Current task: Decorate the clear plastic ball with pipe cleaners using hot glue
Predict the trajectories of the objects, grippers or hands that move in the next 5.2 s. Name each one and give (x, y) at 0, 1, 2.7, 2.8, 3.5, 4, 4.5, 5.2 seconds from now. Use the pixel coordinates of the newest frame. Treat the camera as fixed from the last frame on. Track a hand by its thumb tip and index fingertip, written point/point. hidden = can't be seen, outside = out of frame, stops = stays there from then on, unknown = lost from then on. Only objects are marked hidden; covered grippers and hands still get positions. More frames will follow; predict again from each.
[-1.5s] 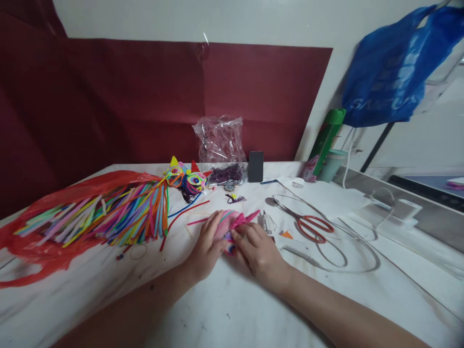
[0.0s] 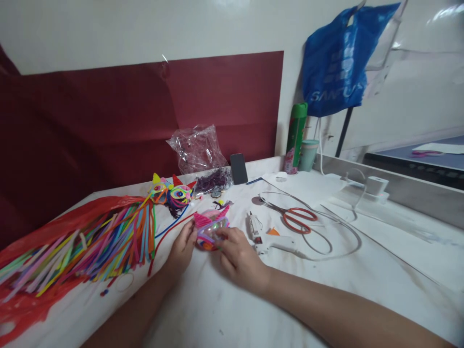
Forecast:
clear plastic ball decorated with pipe cleaners: (210, 233) (211, 235) (203, 240) (205, 240) (204, 240) (203, 239) (210, 235) (212, 237)
left hand: (196, 229)/(198, 219) (204, 240)/(201, 220) (197, 254)/(202, 226) (198, 256)/(203, 227) (197, 256)/(201, 222) (197, 255)/(200, 221) (214, 253)/(202, 224) (214, 251)/(202, 221)
right hand: (222, 251)/(211, 248) (224, 245)/(211, 239) (228, 236)/(218, 230) (228, 238)/(217, 233) (231, 234)/(217, 228) (227, 230)/(221, 225) (229, 235)/(221, 225) (280, 248)/(263, 237)

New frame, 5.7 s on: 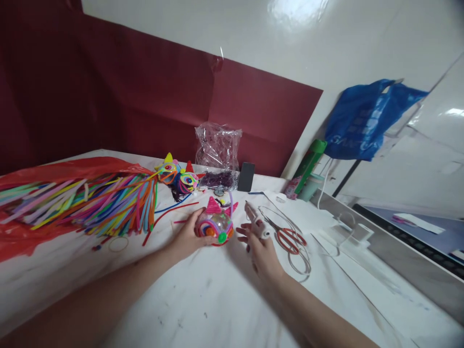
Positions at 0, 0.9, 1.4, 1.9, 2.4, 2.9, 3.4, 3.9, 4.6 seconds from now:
clear plastic ball decorated with pipe cleaners: (215, 226) (206, 221) (205, 225) stops
white hot glue gun: (258, 224) (246, 235) (236, 242) (235, 244) (237, 243) (238, 241) stops
left hand: (216, 240)/(208, 210) (206, 231)/(201, 204) stops
right hand: (247, 229)/(244, 228) (241, 247)/(238, 250) (234, 257)/(237, 263) (233, 259)/(238, 265) (235, 257)/(240, 265) stops

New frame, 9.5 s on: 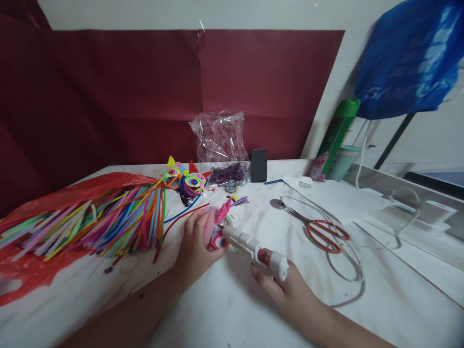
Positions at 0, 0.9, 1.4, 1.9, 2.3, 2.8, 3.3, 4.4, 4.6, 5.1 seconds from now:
clear plastic ball decorated with pipe cleaners: (216, 231) (216, 230) (217, 230) (216, 231) (216, 230) (213, 225) (215, 228) (227, 244) (227, 243) (223, 244)
white hot glue gun: (257, 250) (256, 253) (253, 259) (258, 248) (258, 248) (274, 239) (255, 239) (251, 226) stops
left hand: (221, 241)/(212, 212) (222, 240)/(212, 212) (220, 242)/(211, 212) (221, 240)/(212, 212) (222, 240)/(212, 211) (217, 234)/(200, 208) (219, 240)/(198, 209) (230, 259)/(215, 217) stops
right hand: (254, 267)/(259, 278) (253, 270)/(261, 281) (251, 274)/(259, 285) (255, 265)/(261, 276) (255, 266)/(261, 276) (267, 247)/(273, 255) (268, 257)/(268, 252) (249, 228)/(242, 227) (248, 233)/(238, 227) (243, 245)/(228, 235)

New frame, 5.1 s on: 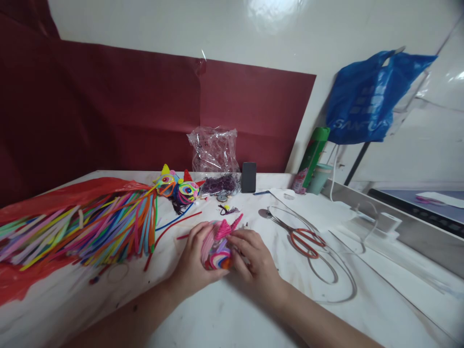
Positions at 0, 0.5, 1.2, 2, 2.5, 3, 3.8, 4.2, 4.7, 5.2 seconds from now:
clear plastic ball decorated with pipe cleaners: (218, 248) (217, 247) (215, 247) (216, 247) (217, 246) (216, 246) (217, 247) (216, 247) (216, 238) (213, 238)
left hand: (223, 262)/(213, 225) (222, 261)/(214, 227) (215, 260)/(214, 225) (209, 242)/(213, 225) (210, 243)/(214, 225) (208, 242)/(214, 225) (208, 242)/(214, 225) (210, 243)/(214, 226) (206, 236)/(204, 218) (199, 234)/(204, 215)
right hand: (236, 249)/(223, 239) (233, 253)/(221, 241) (230, 257)/(219, 240) (231, 258)/(218, 239) (230, 257)/(218, 242) (229, 258)/(216, 244) (227, 259)/(217, 246) (227, 260)/(217, 246) (238, 240)/(233, 229) (236, 248)/(229, 237)

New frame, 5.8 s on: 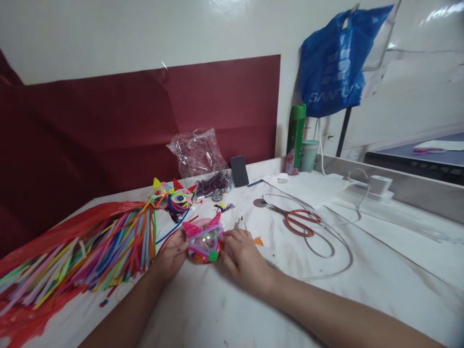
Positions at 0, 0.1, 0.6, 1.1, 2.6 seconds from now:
left hand: (190, 241)/(196, 220) (190, 241)/(197, 221) (189, 242)/(195, 220) (191, 242)/(197, 220) (181, 241)/(190, 233)
right hand: (225, 252)/(218, 247) (225, 252)/(217, 247) (231, 247)/(220, 232) (231, 246)/(217, 234) (225, 260)/(212, 256)

